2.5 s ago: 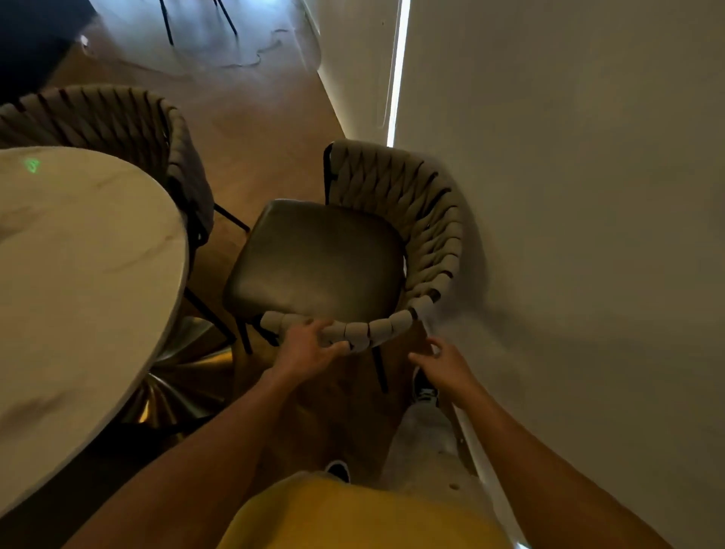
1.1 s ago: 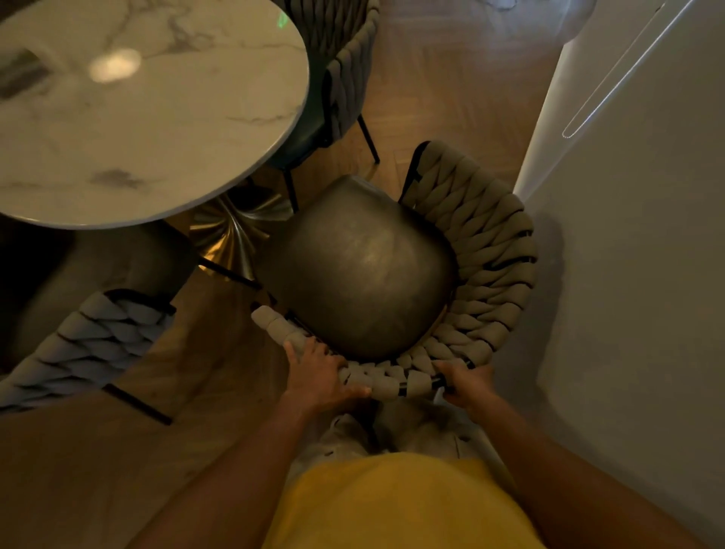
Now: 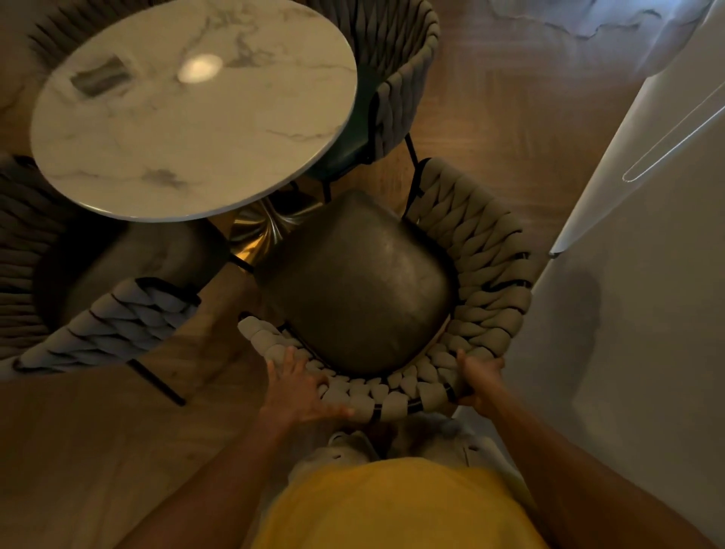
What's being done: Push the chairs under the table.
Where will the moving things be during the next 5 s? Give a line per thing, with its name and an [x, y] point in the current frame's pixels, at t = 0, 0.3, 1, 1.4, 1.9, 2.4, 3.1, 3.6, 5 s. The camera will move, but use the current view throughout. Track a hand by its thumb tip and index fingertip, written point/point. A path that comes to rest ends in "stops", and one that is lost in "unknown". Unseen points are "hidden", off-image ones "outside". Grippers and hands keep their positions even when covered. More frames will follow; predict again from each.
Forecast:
woven-back chair with dark olive seat: [379, 297] [375, 290] [352, 274] [350, 270] [349, 268] [350, 268] stops
left hand: [355, 409]/[330, 374] [350, 396]/[325, 369] [349, 382]/[332, 362] [340, 371]/[327, 352] [356, 374]/[336, 354] [357, 374]/[336, 351] [376, 330]/[368, 326] [418, 292]/[412, 285] [455, 148]/[431, 157]
right hand: [453, 353]/[492, 353] [457, 353]/[486, 354] [423, 333]/[453, 326] [415, 328]/[441, 324] [408, 347]/[440, 296] [407, 346]/[436, 296] [478, 310]/[482, 293] [511, 279]/[507, 274] [452, 103]/[445, 109]

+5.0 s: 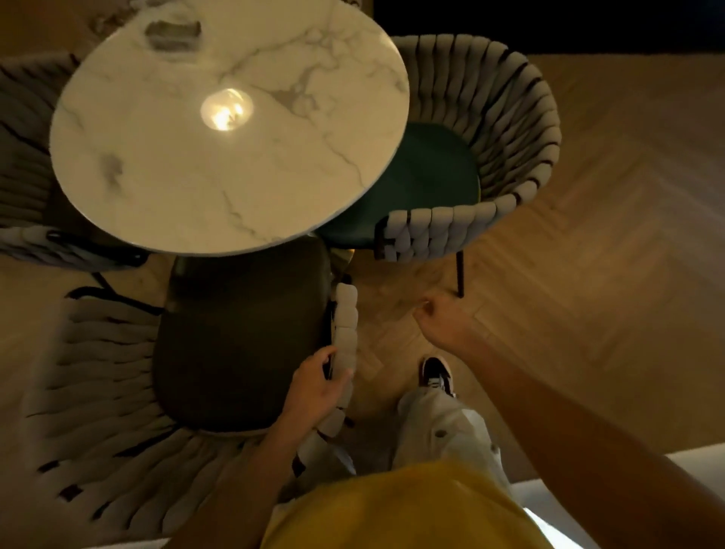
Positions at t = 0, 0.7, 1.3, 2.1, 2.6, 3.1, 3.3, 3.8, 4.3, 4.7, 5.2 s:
woven-back chair with dark olive seat: [215, 362] [229, 367] [232, 369] [229, 382] [224, 378] [223, 386] [222, 384] [224, 388] [221, 387] stops
woven-back chair with green seat: [447, 164] [450, 146] [445, 151] [454, 141] [452, 136] [455, 142] [457, 141] [460, 146] stops
left hand: [351, 366]/[337, 344] [369, 308]/[334, 284] [369, 303]/[340, 278] [370, 346]/[338, 308] [362, 350]/[324, 322] [360, 351]/[321, 349] [360, 354]/[322, 347] [360, 350]/[322, 343] [361, 350]/[321, 342] [356, 345]/[319, 342] [364, 343]/[326, 338]
right hand: [416, 307]/[414, 302] [413, 228]/[401, 208] [417, 225]/[393, 206] [466, 205]/[436, 184] [478, 193]/[449, 179] [474, 202]/[447, 186] [473, 203]/[447, 188] [474, 211]/[448, 193] [472, 207]/[447, 193] [470, 210]/[445, 194] [467, 222]/[446, 198]

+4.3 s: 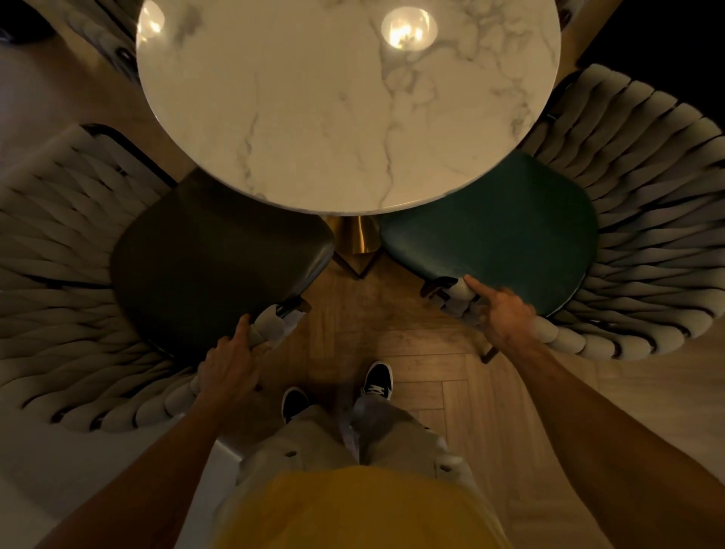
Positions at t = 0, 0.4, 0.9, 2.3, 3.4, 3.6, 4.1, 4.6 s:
woven-back chair with dark olive seat: [170, 277] [167, 276] [166, 277] [283, 259] [283, 259] [283, 259] hidden hidden
left hand: [267, 350]/[242, 315] [266, 342]/[241, 313] [270, 347]/[248, 315] outside outside outside outside/[708, 76] [637, 69]/[597, 82]
right hand: [481, 307]/[469, 273] [477, 308]/[467, 272] [461, 317]/[462, 278] outside outside outside outside outside

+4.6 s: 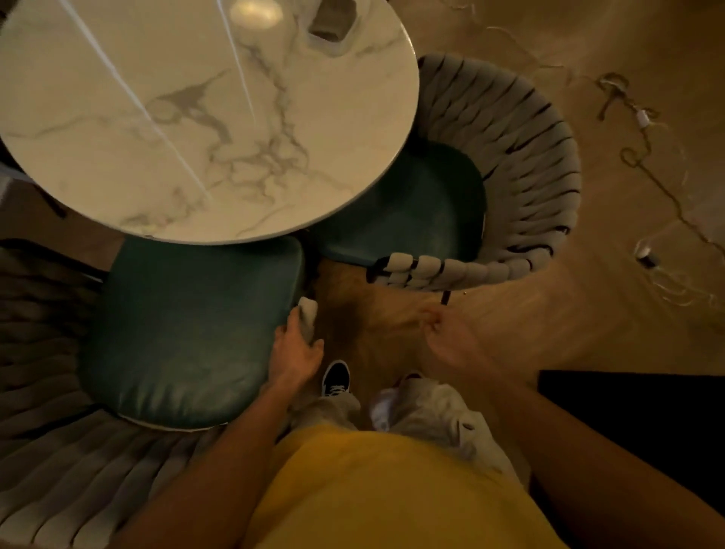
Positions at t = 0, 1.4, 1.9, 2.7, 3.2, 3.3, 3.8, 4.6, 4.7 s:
woven-back chair with green seat: [159, 357] [172, 360] [174, 360] [175, 360] [173, 361] stops
woven-back chair with green seat: [447, 192] [467, 168] [469, 167] [471, 168] [465, 162] [465, 163] [470, 176] [476, 181] [476, 182]
left hand: [321, 340]/[293, 307] [315, 324]/[305, 287] [317, 332]/[308, 294] [318, 333]/[308, 299] [315, 341]/[309, 303] [316, 339]/[310, 302] [321, 332]/[308, 304] [320, 338]/[295, 314] [321, 345]/[297, 327]
right hand: [422, 327]/[419, 314] [439, 252]/[430, 229] [446, 248]/[436, 226] [460, 252]/[453, 227] [457, 237]/[454, 223] [457, 239]/[454, 227] [455, 254]/[455, 246] [450, 259]/[450, 251] [446, 260]/[448, 247]

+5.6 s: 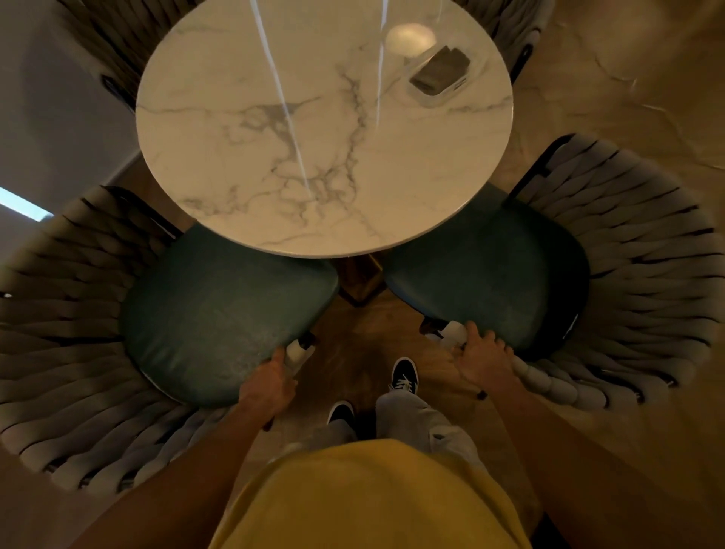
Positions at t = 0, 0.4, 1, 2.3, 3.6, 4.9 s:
woven-back chair with green seat: [181, 328] [172, 344] [201, 301] stops
woven-back chair with green seat: [538, 274] [537, 277] [537, 277] [537, 277] [546, 268] [560, 240]
woven-back chair with dark olive seat: [510, 28] [510, 28] [510, 28] [510, 28] [510, 28] outside
left hand: [294, 378]/[283, 353] [298, 387]/[280, 350] [445, 419]/[445, 393] [698, 281]/[682, 273] [641, 142]/[611, 146] [582, 135]/[565, 150]
right hand: [451, 346]/[470, 322] [465, 400]/[469, 368] [564, 466]/[553, 457] outside [706, 70]/[682, 74] [553, 13]/[537, 13]

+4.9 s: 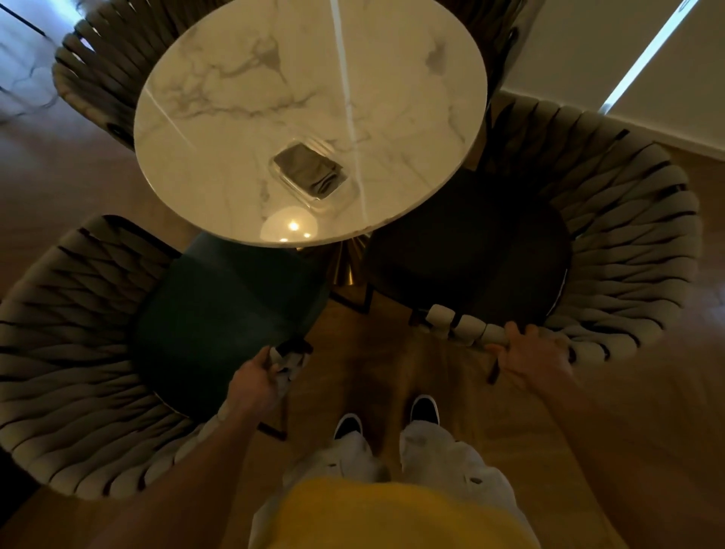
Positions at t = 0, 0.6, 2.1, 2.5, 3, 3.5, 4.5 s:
woven-back chair with green seat: [187, 345] [186, 342] [215, 304] stops
woven-back chair with dark olive seat: [521, 243] [516, 259] stops
left hand: [275, 360]/[266, 343] [272, 361]/[267, 343] [409, 400]/[412, 382] [651, 454]/[649, 439] outside outside [679, 98]/[660, 99]
right hand: [490, 342]/[509, 331] [479, 358]/[499, 351] [547, 439]/[539, 426] outside/[703, 488] outside outside [716, 43]/[691, 48]

